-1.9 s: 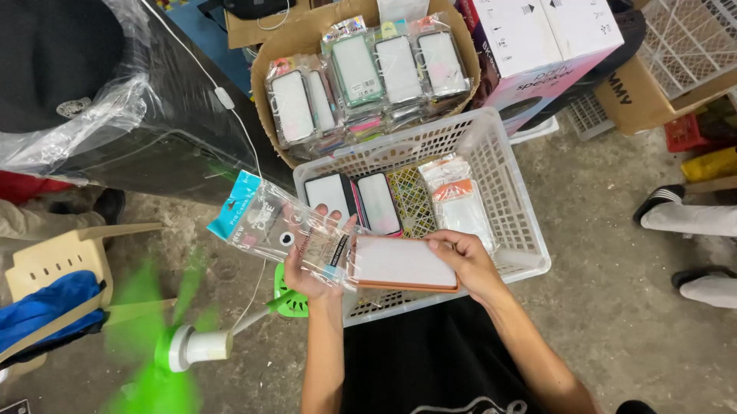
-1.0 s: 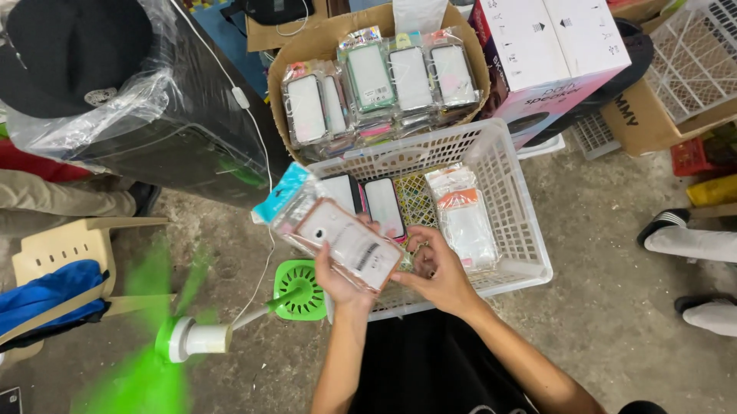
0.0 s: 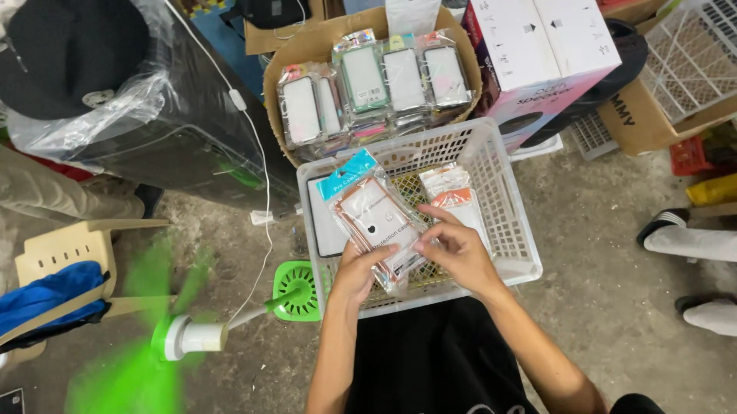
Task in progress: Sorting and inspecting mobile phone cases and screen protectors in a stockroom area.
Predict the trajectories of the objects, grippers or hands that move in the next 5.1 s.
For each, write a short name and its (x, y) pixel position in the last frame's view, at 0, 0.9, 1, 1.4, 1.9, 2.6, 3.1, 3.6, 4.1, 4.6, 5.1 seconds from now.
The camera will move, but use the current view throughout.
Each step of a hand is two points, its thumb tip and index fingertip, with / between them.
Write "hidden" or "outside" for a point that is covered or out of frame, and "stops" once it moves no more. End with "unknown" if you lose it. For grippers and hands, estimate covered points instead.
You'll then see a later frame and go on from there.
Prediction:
orange-rimmed phone case: (378, 221) (401, 191) (401, 202) (400, 169) (435, 82) (428, 76) stops
clear bag with blue header: (372, 214) (399, 181) (400, 193) (397, 158) (433, 75) (427, 70) stops
clear bag with orange header: (458, 213) (458, 213) (458, 213) (458, 213) (458, 213) (445, 232) (421, 217) (345, 209) (317, 216) (313, 223) (295, 250)
left hand: (394, 249)/(388, 223) (401, 233)/(377, 212) (403, 236)/(390, 218) (372, 235)/(365, 219) (329, 265)/(329, 254) (363, 258)/(363, 246) (372, 256)/(364, 239) (363, 231)/(365, 229) (301, 250)/(302, 222) (322, 250)/(324, 211) (283, 257)/(292, 226)
right hand: (420, 255)/(419, 248) (441, 218)/(444, 190) (434, 221)/(431, 222) (429, 185)/(432, 185) (453, 86)/(462, 85) (427, 225)/(445, 197) (422, 204)/(412, 163) (405, 233)/(384, 203) (379, 268)/(361, 256) (378, 289)/(367, 287) (362, 299)/(357, 269)

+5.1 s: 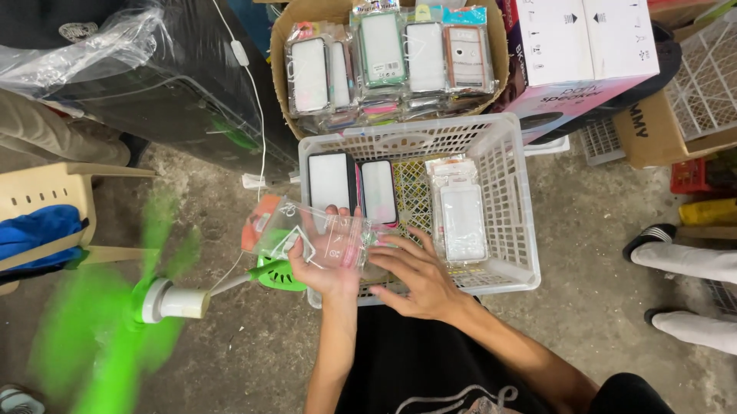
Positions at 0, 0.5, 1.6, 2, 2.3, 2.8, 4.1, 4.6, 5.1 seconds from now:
clear bag with orange header: (311, 235) (291, 245) (274, 204) (271, 192) (288, 181) (289, 180) (330, 189) (328, 198) (339, 192)
black-rimmed phone case: (379, 192) (379, 192) (411, 182) (399, 229) (384, 232) (370, 227) (340, 199) (337, 206) (348, 203)
left hand: (295, 239)/(305, 206) (275, 249)/(276, 215) (281, 217)/(270, 178) (272, 208)/(256, 166) (293, 218)/(275, 159) (303, 221)/(290, 160) (371, 230)/(360, 207) (374, 234)/(359, 205) (386, 247)/(378, 219)
right hand: (375, 291)/(372, 259) (378, 270)/(371, 240) (447, 189)/(439, 188) (441, 234)/(432, 226) (424, 223)/(411, 220) (414, 225)/(402, 222) (400, 241)/(395, 202) (398, 237)/(400, 230) (402, 234)/(399, 229)

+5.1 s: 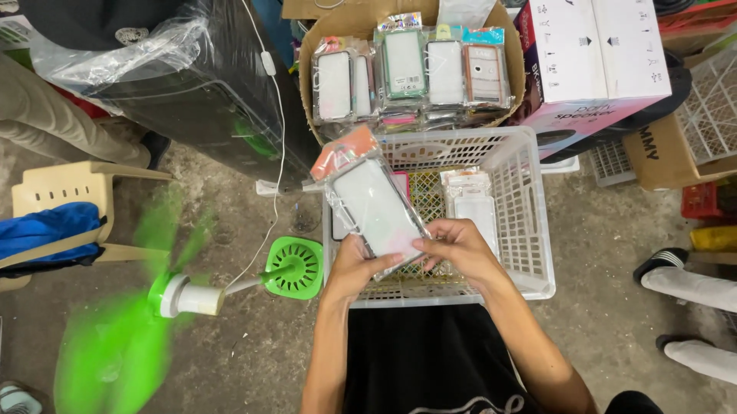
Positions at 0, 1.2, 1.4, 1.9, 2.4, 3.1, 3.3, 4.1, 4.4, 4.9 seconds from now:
clear bag with orange header: (367, 200) (379, 61) (371, 59) (337, 79) (371, 69) stops
black-rimmed phone case: (374, 212) (379, 69) (371, 68) (338, 86) (372, 75) stops
clear bag with white header: hidden (467, 229) (467, 229) (467, 229) (467, 229) (467, 229) (467, 229) (471, 224) (465, 219) (463, 209)
left hand: (401, 257)/(395, 229) (315, 278)/(320, 271) (310, 277)/(315, 270) (295, 271)/(303, 266) (284, 275)/(293, 269) (280, 281)/(295, 275) (281, 279)/(295, 273) (383, 255)/(393, 248) (411, 254)/(419, 246) (402, 251)/(410, 244)
right hand: (418, 244)/(414, 240) (380, 82)/(386, 82) (379, 80)/(385, 80) (348, 110)/(368, 92) (337, 111)/(328, 95) (347, 123)/(340, 101) (350, 121)/(345, 94) (462, 237)/(479, 222) (448, 229)/(485, 197) (450, 209)/(484, 190)

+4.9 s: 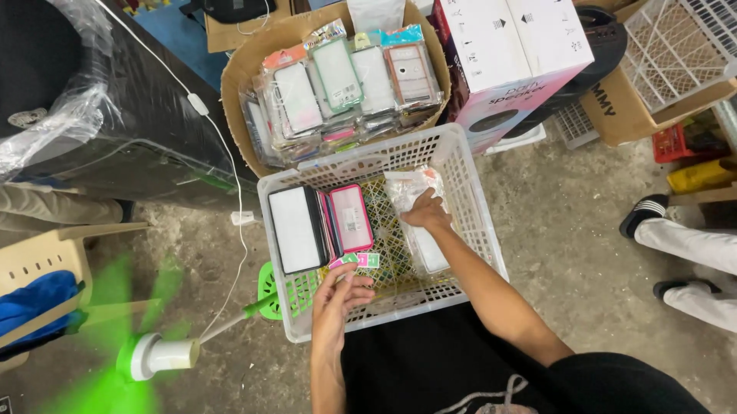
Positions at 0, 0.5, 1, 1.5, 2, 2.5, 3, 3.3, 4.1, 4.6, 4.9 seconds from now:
clear bag with white header: (415, 216) (382, 216) (360, 224) (350, 257) (362, 255) (293, 269) (275, 286) (273, 293) (270, 272) (278, 274) (275, 276)
left hand: (348, 276)/(357, 266) (403, 276)/(371, 248) (327, 271)/(323, 263) (380, 294)/(365, 263) (347, 298)/(386, 266) (270, 288)/(250, 231) (278, 304)/(228, 256) (278, 310)/(240, 260) (260, 271)/(286, 231) (265, 276)/(296, 232) (251, 275)/(281, 236)
right hand: (404, 218)/(435, 192) (381, 212)/(379, 214) (383, 218)/(413, 204) (376, 265)/(367, 259) (398, 241)/(398, 235) (383, 266)/(375, 253) (379, 255)/(371, 261) (365, 270)/(345, 276) (340, 352)/(321, 313) (338, 353)/(316, 294) (339, 354)/(314, 305)

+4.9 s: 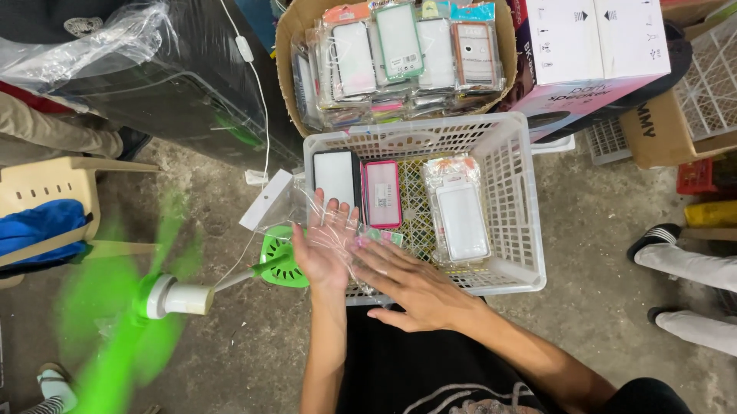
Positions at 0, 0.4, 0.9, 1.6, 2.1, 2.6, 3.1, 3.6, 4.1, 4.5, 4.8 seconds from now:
clear bag with white header: (317, 228) (311, 226) (313, 236) (309, 235) (283, 267) (301, 265) (274, 207) (279, 199) (269, 201) (295, 194) (294, 207)
pink-rimmed phone case: (382, 193) (382, 193) (382, 193) (382, 193) (382, 193) (381, 196) (436, 237) (410, 266) (392, 261) (383, 253) (352, 242)
left hand: (291, 224)/(321, 190) (284, 226)/(316, 187) (299, 228)/(308, 192) (299, 225)/(307, 197) (265, 253)/(271, 224) (283, 251)/(286, 224) (255, 203)/(263, 169) (262, 202)/(279, 162) (274, 216)/(274, 169) (324, 226)/(330, 173) (298, 223)/(315, 179)
right hand: (371, 315)/(354, 262) (369, 322)/(357, 251) (392, 303)/(353, 257) (380, 312)/(369, 276) (378, 207)/(397, 202) (386, 201)/(397, 203) (459, 229)/(447, 222) (424, 250)/(412, 245) (412, 247)/(400, 242) (406, 232)/(402, 225) (409, 280)/(399, 220)

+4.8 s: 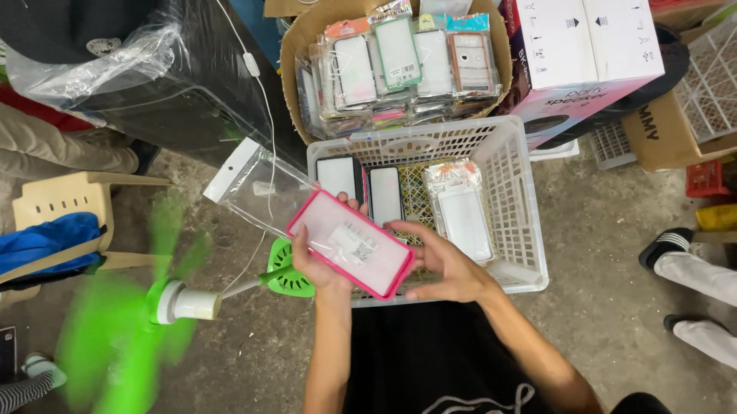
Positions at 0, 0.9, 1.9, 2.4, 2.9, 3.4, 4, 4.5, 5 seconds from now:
clear bag with white header: (297, 213) (324, 191) (365, 206) (394, 195) (394, 188) (354, 163) (334, 108) (340, 136) (338, 132)
pink-rimmed phone case: (351, 244) (319, 188) (354, 201) (380, 181) (381, 176) (306, 134) (270, 78) (303, 120) (311, 108)
left hand: (301, 228)/(318, 185) (368, 228)/(364, 187) (366, 219)/(366, 207) (405, 231)/(406, 220) (386, 222)/(363, 191) (341, 201)/(310, 168) (316, 202)/(307, 187) (325, 239)/(325, 226) (361, 234)/(366, 223)
right hand: (409, 282)/(398, 224) (407, 257)/(413, 199) (415, 230)/(409, 224) (438, 226)/(431, 221) (419, 227)/(417, 228) (370, 231)/(351, 205) (356, 105)/(342, 93) (354, 141)/(350, 136) (331, 126)/(338, 131)

